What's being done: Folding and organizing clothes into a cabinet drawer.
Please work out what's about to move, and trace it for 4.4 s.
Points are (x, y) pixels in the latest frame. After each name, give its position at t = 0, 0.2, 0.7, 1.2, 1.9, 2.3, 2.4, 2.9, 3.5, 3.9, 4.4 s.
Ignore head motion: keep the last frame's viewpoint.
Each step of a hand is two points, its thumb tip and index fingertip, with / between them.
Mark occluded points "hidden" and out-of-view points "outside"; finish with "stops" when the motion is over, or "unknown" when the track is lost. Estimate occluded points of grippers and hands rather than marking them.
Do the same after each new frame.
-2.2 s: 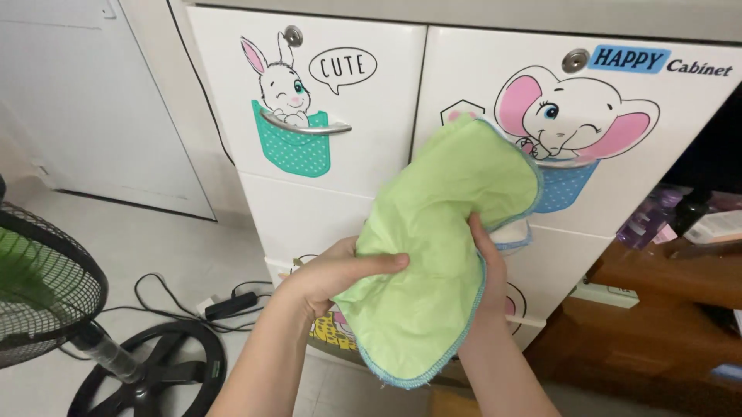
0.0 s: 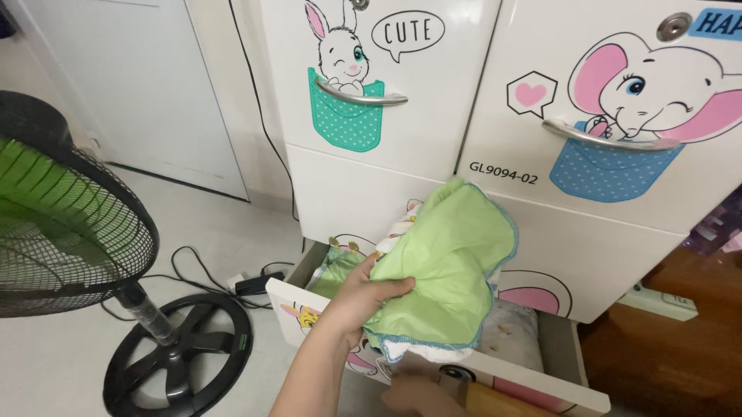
green cloth with blue trim: (446, 269) (427, 271) (367, 304) (356, 296) (366, 303) (356, 288) (353, 284) (338, 262) (327, 266) (326, 253) (339, 271)
white baby garment with colorful print: (398, 229) (378, 236) (318, 272) (293, 257) (320, 264) (345, 270) (348, 263) (372, 286) (359, 286) (351, 271) (355, 269)
left hand: (413, 284)/(408, 258) (394, 288)/(389, 263) (326, 274)/(352, 287) (281, 254)/(290, 254) (310, 256)/(319, 259) (335, 256)/(345, 262) (337, 253)/(346, 260) (363, 278)/(348, 275) (347, 271)/(340, 280) (337, 256)/(348, 263) (341, 256)/(340, 267)
right hand: (390, 388)/(368, 387) (411, 334)/(381, 340) (387, 278)/(363, 284) (364, 279)/(351, 286) (354, 267)/(348, 261) (362, 259)/(355, 258) (360, 260)/(355, 258) (366, 284)/(366, 278) (350, 282)/(355, 269) (343, 279)/(348, 269) (355, 250)/(344, 253)

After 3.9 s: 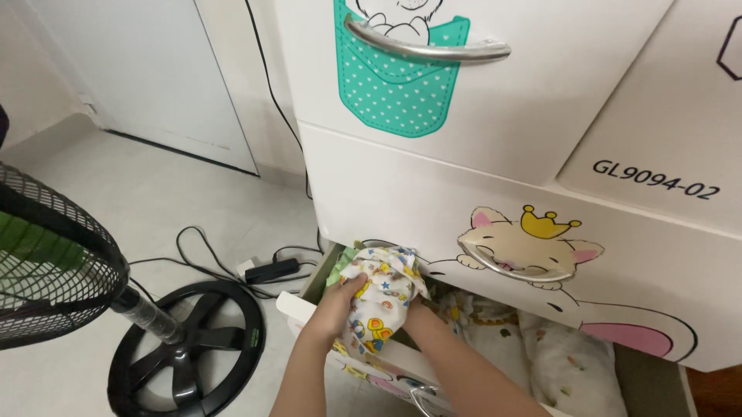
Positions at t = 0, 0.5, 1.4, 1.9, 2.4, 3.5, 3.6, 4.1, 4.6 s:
green cloth with blue trim: (343, 264) (361, 288) (361, 288) (361, 288) (361, 288) (361, 288) hidden hidden hidden
white baby garment with colorful print: (380, 295) (384, 289) (478, 351) (441, 340) (459, 327) hidden hidden hidden hidden
white drawer with cartoon animals: (458, 382) (458, 382) (458, 382) (458, 382) (458, 382) (459, 339) (459, 336) (462, 324) (463, 317)
left hand: (362, 277)/(376, 283) (367, 274)/(363, 285) (454, 319)/(444, 305) (431, 318)/(413, 294) (436, 339)/(424, 310) (452, 301)/(394, 322) (450, 299)/(396, 315) (438, 286)/(416, 292) (414, 275)/(409, 279)
right hand: (369, 304)/(373, 286) (385, 266)/(369, 267) (488, 320)/(470, 323) (432, 344)/(432, 315) (417, 356)/(412, 351) (486, 369)/(494, 291) (487, 361)/(493, 289) (485, 337)/(496, 287) (491, 330)/(502, 287)

